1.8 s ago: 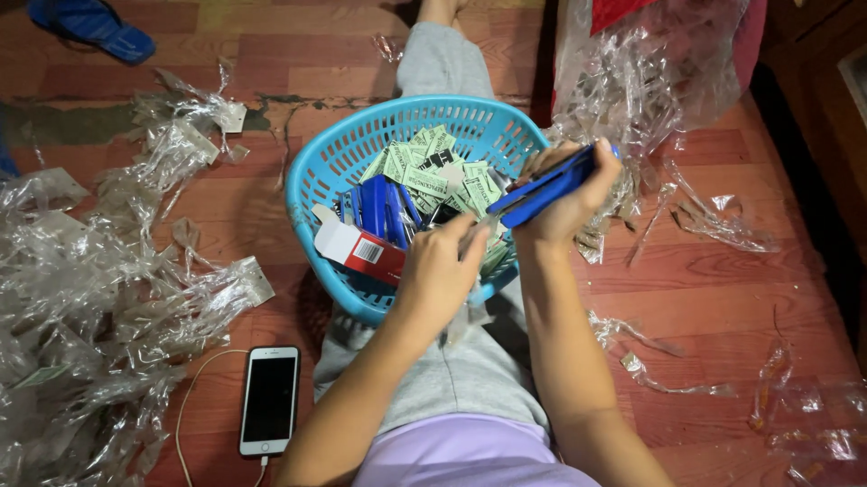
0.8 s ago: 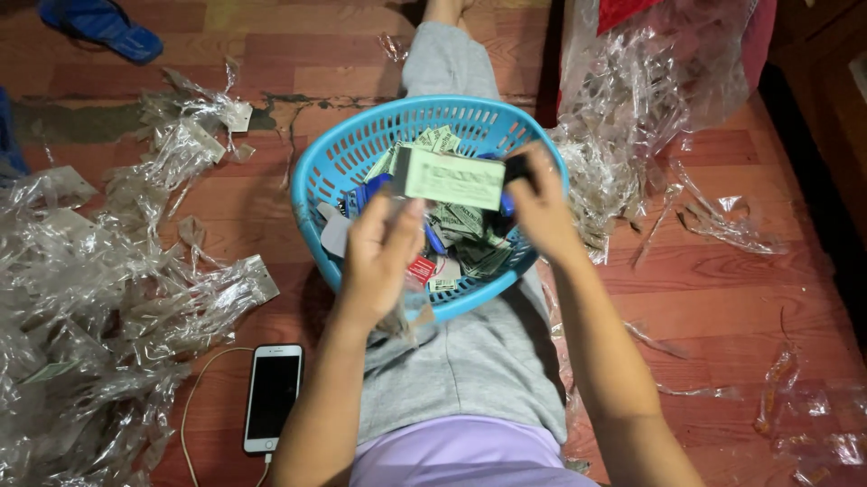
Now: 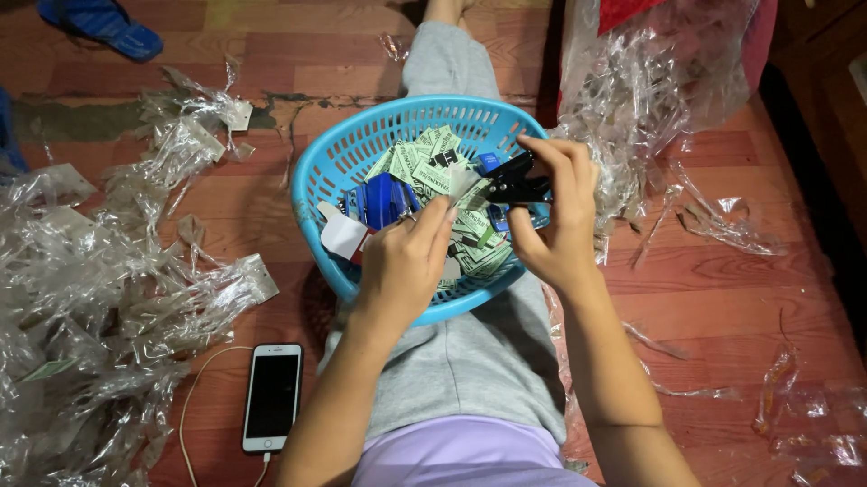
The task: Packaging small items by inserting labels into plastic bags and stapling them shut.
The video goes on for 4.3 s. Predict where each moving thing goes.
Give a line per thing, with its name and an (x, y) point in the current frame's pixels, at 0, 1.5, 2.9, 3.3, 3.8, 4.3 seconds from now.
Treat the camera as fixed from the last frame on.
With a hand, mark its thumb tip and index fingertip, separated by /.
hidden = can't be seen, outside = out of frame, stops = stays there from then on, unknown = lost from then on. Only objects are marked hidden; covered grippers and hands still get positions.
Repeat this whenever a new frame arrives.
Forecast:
black hole punch: (518, 180) (546, 236) (545, 236) (549, 237) (545, 233) (526, 198)
green label with attached plastic bags: (459, 193) (496, 237) (506, 240) (511, 246) (510, 244) (477, 219)
left hand: (451, 215)/(453, 203) (485, 242)/(485, 245) (495, 246)/(494, 251) (498, 255)/(497, 253) (493, 257)/(495, 249) (468, 237)/(472, 219)
right hand: (522, 204)/(521, 136) (540, 241)/(561, 201) (546, 257)/(552, 195) (551, 257)/(551, 200) (590, 214)/(545, 215) (558, 159)/(526, 172)

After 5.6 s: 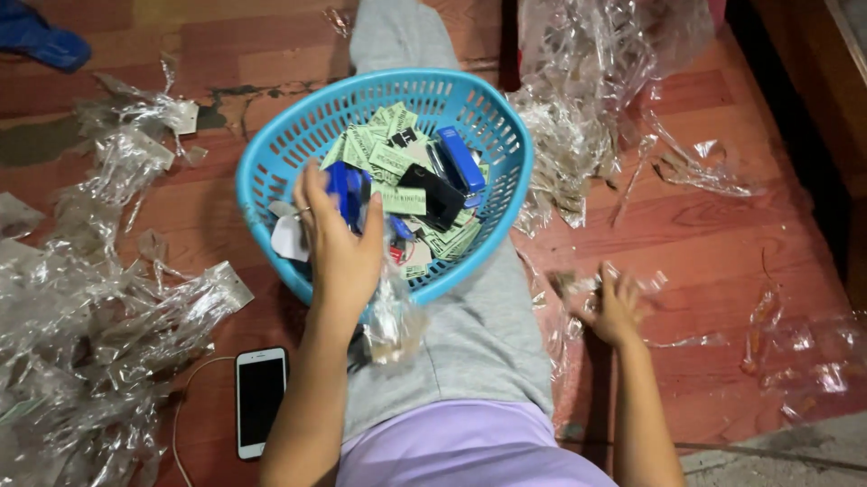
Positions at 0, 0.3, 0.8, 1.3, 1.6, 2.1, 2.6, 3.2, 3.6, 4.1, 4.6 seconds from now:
green label with attached plastic bags: (393, 243) (391, 224) stops
bunch of small clear plastic bags: (589, 287) (585, 295) (585, 300) (565, 280) (543, 284) (573, 277) (573, 304) (546, 294) (546, 241) (502, 249) (426, 235)
left hand: (376, 197)/(318, 158) (388, 202)/(335, 150) (434, 218)/(435, 184) (464, 243)/(474, 219) (469, 252)/(484, 234) (477, 257)/(489, 243) (491, 268)/(503, 254) (575, 375)/(577, 247) (536, 296)/(537, 327) (518, 282)/(534, 278) (451, 218)/(493, 225)
right hand: (571, 307)/(604, 258) (595, 266)/(613, 246) (597, 296)/(599, 300) (559, 256)/(568, 258) (530, 273)/(539, 273) (567, 256)/(571, 254) (560, 333)/(582, 323) (571, 322)/(557, 330) (618, 171)/(618, 155) (560, 204)/(549, 216) (595, 346)/(597, 334)

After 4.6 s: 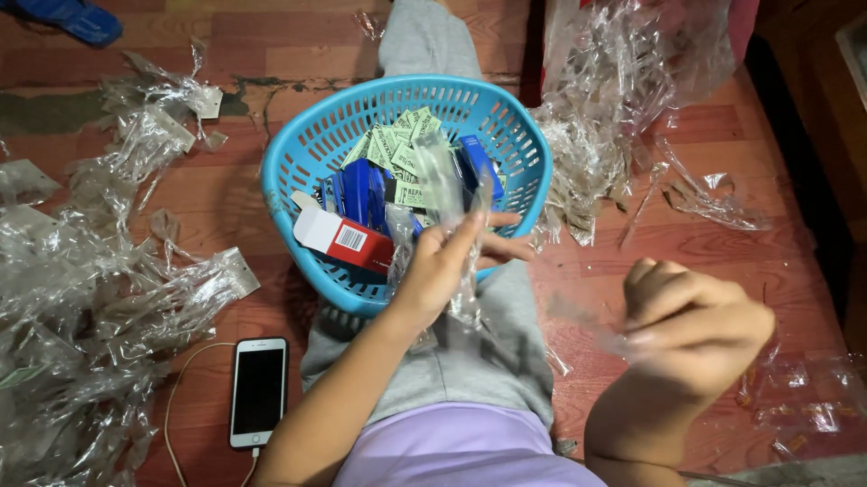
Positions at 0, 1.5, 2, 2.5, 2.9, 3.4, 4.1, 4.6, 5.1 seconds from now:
green label with attached plastic bags: (406, 221) (406, 221) (406, 221) (406, 221) (406, 221) (406, 221) (406, 221) (417, 207) (462, 247)
bunch of small clear plastic bags: (457, 230) (500, 257) (524, 258) (529, 272) (538, 286) (537, 275) (508, 288) (395, 251) (342, 253)
left hand: (481, 216)/(519, 228) (543, 268)/(544, 286) (542, 267)/(561, 280) (529, 259)/(555, 268) (526, 260)/(557, 289) (526, 265)/(543, 285) (520, 259)/(530, 249) (393, 213)/(402, 204) (327, 196)/(346, 190)
right hand: (622, 349)/(623, 337) (556, 237)/(572, 233) (567, 236)/(609, 184) (564, 272)/(589, 269) (591, 228)/(616, 205) (548, 242)/(565, 233) (514, 244)/(538, 236) (429, 200)/(438, 169) (484, 224)/(492, 219)

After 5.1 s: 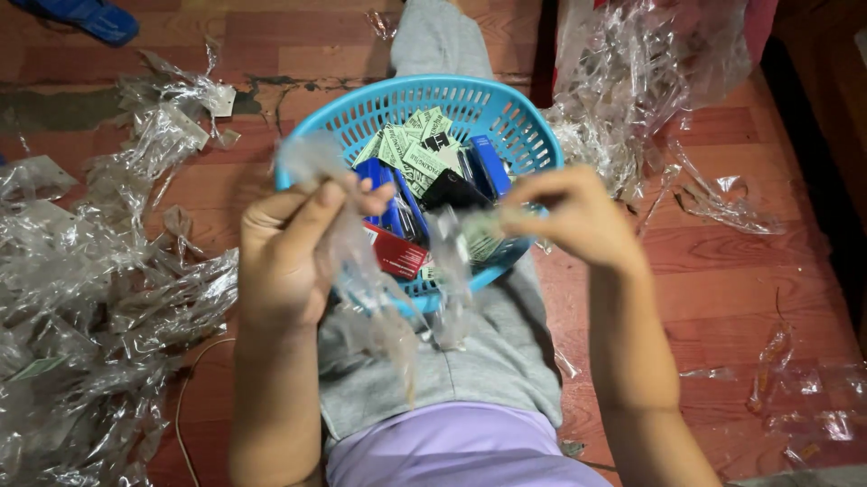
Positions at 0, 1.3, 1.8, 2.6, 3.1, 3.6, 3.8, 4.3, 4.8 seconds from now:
blue stapler: (490, 166) (490, 166) (490, 166) (548, 176) (547, 177) (517, 142) (494, 155) stops
green label with attached plastic bags: (470, 246) (490, 229) (451, 222) (479, 225) (472, 223) (466, 210) (446, 213) (437, 224) (416, 218)
bunch of small clear plastic bags: (352, 250) (450, 291) (437, 278) hidden hidden hidden hidden hidden hidden
left hand: (339, 194)/(357, 188) (459, 252)/(498, 227) (461, 213)/(457, 226) (471, 216)/(475, 222) (473, 215)/(472, 215) (463, 222)/(457, 238) (452, 225)/(458, 242) (449, 212)/(448, 222) (430, 217)/(424, 213)
right hand: (492, 223)/(500, 219) (511, 209)/(562, 141) (492, 131)/(513, 119) (589, 131)/(538, 147) (596, 143)/(528, 162) (498, 128)/(514, 130) (510, 131)/(523, 116) (533, 157)/(532, 120) (535, 211)/(539, 184)

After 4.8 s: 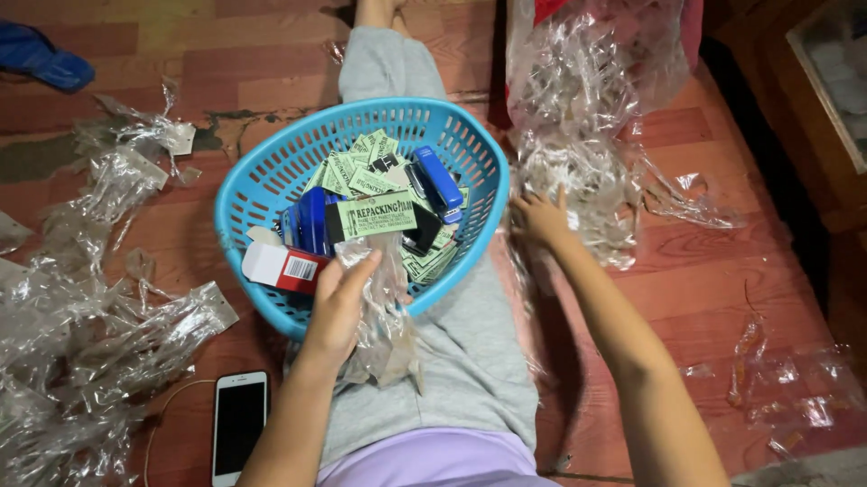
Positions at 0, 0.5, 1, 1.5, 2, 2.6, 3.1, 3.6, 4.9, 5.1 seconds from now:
green label with attached plastic bags: (375, 248) (317, 218) (381, 251) stops
bunch of small clear plastic bags: hidden (590, 254) (583, 223) (535, 247) (502, 264) (483, 268) (486, 265) (470, 264) (497, 280) (508, 286)
left hand: (382, 248)/(379, 243) (335, 221)/(301, 193) (345, 224)/(286, 178) (572, 353)/(548, 256) (519, 312)/(518, 294) (488, 262)/(511, 270) (511, 306)/(505, 275) (481, 276)/(490, 252) (495, 267)/(513, 274) (505, 279)/(518, 310)
right hand: (506, 225)/(507, 198) (596, 285)/(611, 264) (586, 225)/(594, 219) (549, 273)/(541, 271) (613, 300)/(622, 283) (560, 308)/(566, 286) (613, 247)/(624, 242) (544, 291)/(551, 289) (539, 266)/(552, 259) (541, 260)/(533, 242)

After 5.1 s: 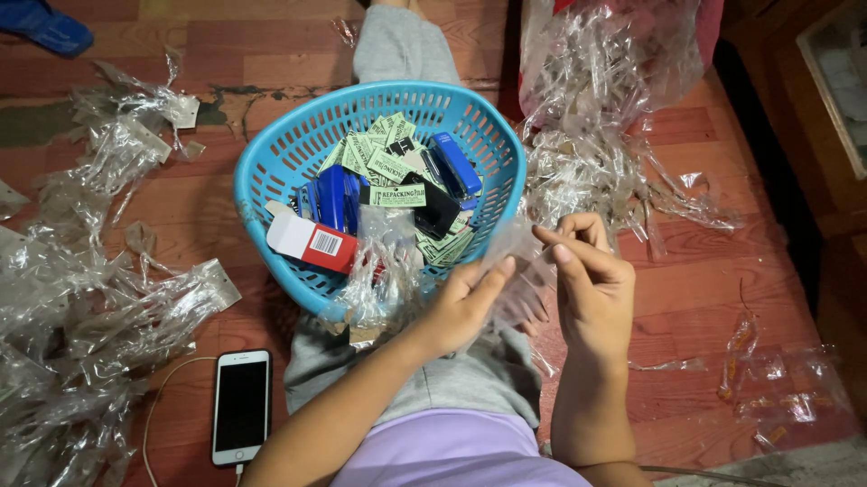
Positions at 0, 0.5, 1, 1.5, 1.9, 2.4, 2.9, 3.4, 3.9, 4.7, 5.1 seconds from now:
blue stapler: (457, 165) (457, 165) (457, 165) (457, 165) (457, 165) (457, 165) (457, 165) (457, 165) (457, 165) (461, 159) (473, 146)
green label with attached plastic bags: (389, 233) (389, 233) (389, 233) (389, 233) (389, 233) (394, 220) (443, 253) (451, 299) (448, 270) (428, 244) (435, 273)
bunch of small clear plastic bags: (518, 271) (518, 281) (513, 288) (515, 293) (513, 291) (433, 295) (311, 255) (431, 338) (425, 337) (427, 297) hidden
left hand: (515, 263)/(526, 294) (518, 272)/(530, 303) (507, 261)/(534, 286) (517, 273)/(522, 321) (523, 276)/(540, 270) (424, 249)/(448, 293) (290, 194)/(309, 226) (488, 236)/(513, 228) (474, 237)/(506, 232) (452, 232)/(436, 213) (453, 259)/(447, 253)
right hand: (552, 246)/(546, 228) (523, 252)/(555, 223) (516, 265)/(537, 258) (524, 293)/(544, 280) (519, 259)/(539, 254) (407, 195)/(409, 157) (483, 236)/(479, 227) (487, 272)/(512, 263) (483, 242)/(509, 228) (453, 174)/(467, 132) (463, 144)/(480, 137)

